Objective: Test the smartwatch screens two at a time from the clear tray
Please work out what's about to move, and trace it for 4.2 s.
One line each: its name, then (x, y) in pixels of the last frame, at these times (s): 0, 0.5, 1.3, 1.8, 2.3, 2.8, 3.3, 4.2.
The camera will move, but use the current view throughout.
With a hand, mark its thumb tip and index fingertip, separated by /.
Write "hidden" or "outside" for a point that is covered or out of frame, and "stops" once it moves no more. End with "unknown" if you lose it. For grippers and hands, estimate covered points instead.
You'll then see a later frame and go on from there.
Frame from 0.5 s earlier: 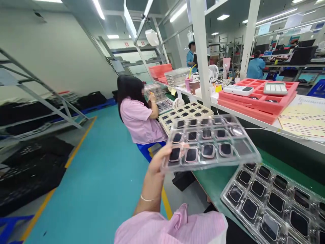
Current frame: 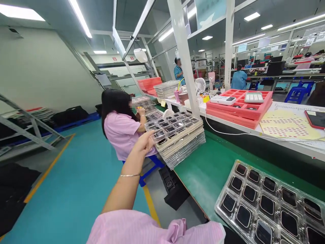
square black smartwatch: (241, 169) (241, 169) (268, 171) (270, 175) (266, 176) (266, 174) (265, 177) (266, 177)
square black smartwatch: hidden outside (285, 176) (282, 180) (283, 180) (285, 182) stops
left hand: (156, 130)/(156, 127) (219, 159)/(224, 156) (270, 172)/(274, 166) (269, 176)/(274, 171) (267, 179)/(274, 176) (269, 181)/(273, 176) (269, 180)/(272, 179) (269, 178)/(273, 180)

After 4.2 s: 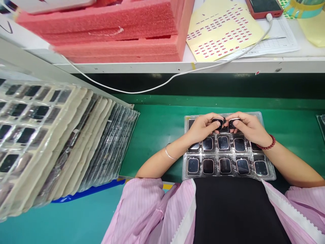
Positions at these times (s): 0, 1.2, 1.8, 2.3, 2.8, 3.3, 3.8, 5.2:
left hand: (221, 123)/(224, 121) (216, 116)/(222, 117) (220, 127)/(223, 116) (220, 123)/(223, 120) (220, 123)/(224, 120) (220, 124)/(223, 119) (219, 124)/(220, 117) (216, 128)/(220, 114)
right hand: (231, 121)/(226, 122) (234, 120)/(223, 121) (230, 128)/(225, 117) stops

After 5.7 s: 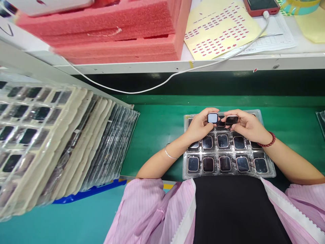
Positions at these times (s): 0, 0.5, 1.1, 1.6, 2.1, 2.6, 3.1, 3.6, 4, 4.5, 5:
square black smartwatch: (232, 120) (232, 119) (233, 120) (233, 121) (232, 120) (232, 121) (237, 124) (232, 121) (234, 124) (237, 123) (236, 122)
left hand: (214, 127)/(219, 112) (212, 127)/(217, 112) (218, 124)/(219, 114) (217, 125)/(218, 108) (218, 126)/(219, 110) (220, 123)/(219, 117) (216, 116)/(220, 114) (222, 128)/(223, 114) (222, 126)/(220, 120) (221, 126)/(221, 118) (220, 123)/(221, 116)
right hand: (228, 127)/(223, 115) (229, 125)/(224, 113) (230, 124)/(224, 115) (230, 126)/(224, 117) (231, 128)/(223, 116) (230, 126)/(223, 118) (231, 123)/(228, 124) (228, 127)/(224, 116) (229, 128)/(224, 123) (230, 126)/(228, 122) (231, 125)/(227, 121)

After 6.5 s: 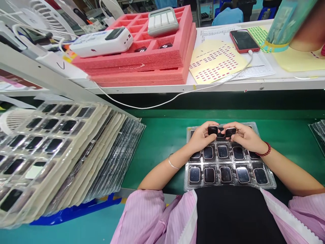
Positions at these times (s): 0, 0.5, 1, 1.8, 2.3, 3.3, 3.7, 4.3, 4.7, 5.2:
square black smartwatch: (213, 130) (212, 130) (214, 122) (216, 130) (216, 131) (215, 131) (215, 131) (215, 131) (215, 131) (229, 154)
square black smartwatch: (230, 132) (229, 131) (232, 122) (234, 130) stops
left hand: (217, 136)/(218, 126) (217, 137)/(218, 125) (212, 123)/(218, 122) (218, 135)/(220, 122) (218, 134)/(221, 125) (218, 136)/(221, 127) (218, 137)/(221, 127) (217, 137)/(221, 127) (217, 138)/(221, 127) (218, 156)/(240, 145)
right hand: (230, 136)/(223, 128) (230, 138)/(221, 127) (235, 125)/(226, 122) (229, 134)/(226, 126) (229, 135)/(226, 128) (229, 136)/(225, 128) (229, 137)/(225, 129) (230, 135)/(225, 129) (229, 136)/(225, 130) (231, 132)/(225, 126)

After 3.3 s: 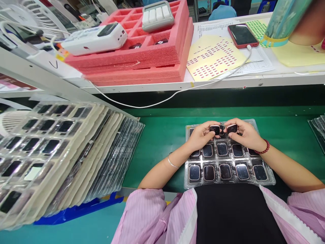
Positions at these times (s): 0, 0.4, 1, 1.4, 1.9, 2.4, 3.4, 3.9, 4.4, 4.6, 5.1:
square black smartwatch: (214, 129) (214, 129) (214, 129) (214, 129) (227, 152) (215, 192) (211, 119) (159, 184) (205, 128) (213, 120) (212, 118)
square black smartwatch: (232, 129) (232, 129) (231, 129) (232, 129) (232, 129) (240, 144) (228, 115) stops
left hand: (217, 133)/(220, 125) (217, 135)/(220, 125) (216, 135)/(220, 125) (216, 136)/(219, 124) (217, 155)/(239, 142) (191, 212)/(240, 167) (216, 122)/(217, 113) (182, 151)/(198, 123) unknown
right hand: (228, 134)/(224, 126) (228, 135)/(224, 126) (229, 133)/(224, 127) (228, 134)/(224, 127) (230, 130)/(224, 124) (249, 141)/(230, 137) (227, 119)/(221, 110) unknown

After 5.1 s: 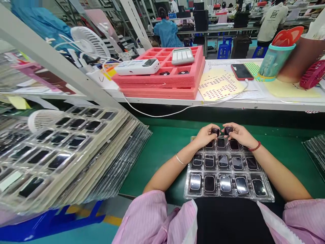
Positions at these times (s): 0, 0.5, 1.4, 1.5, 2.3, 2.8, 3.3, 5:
left hand: (217, 136)/(219, 129) (217, 136)/(219, 126) (217, 136)/(220, 125) (218, 134)/(220, 122) (218, 132)/(217, 122) (219, 131)/(217, 123) (217, 130)/(218, 122) unknown

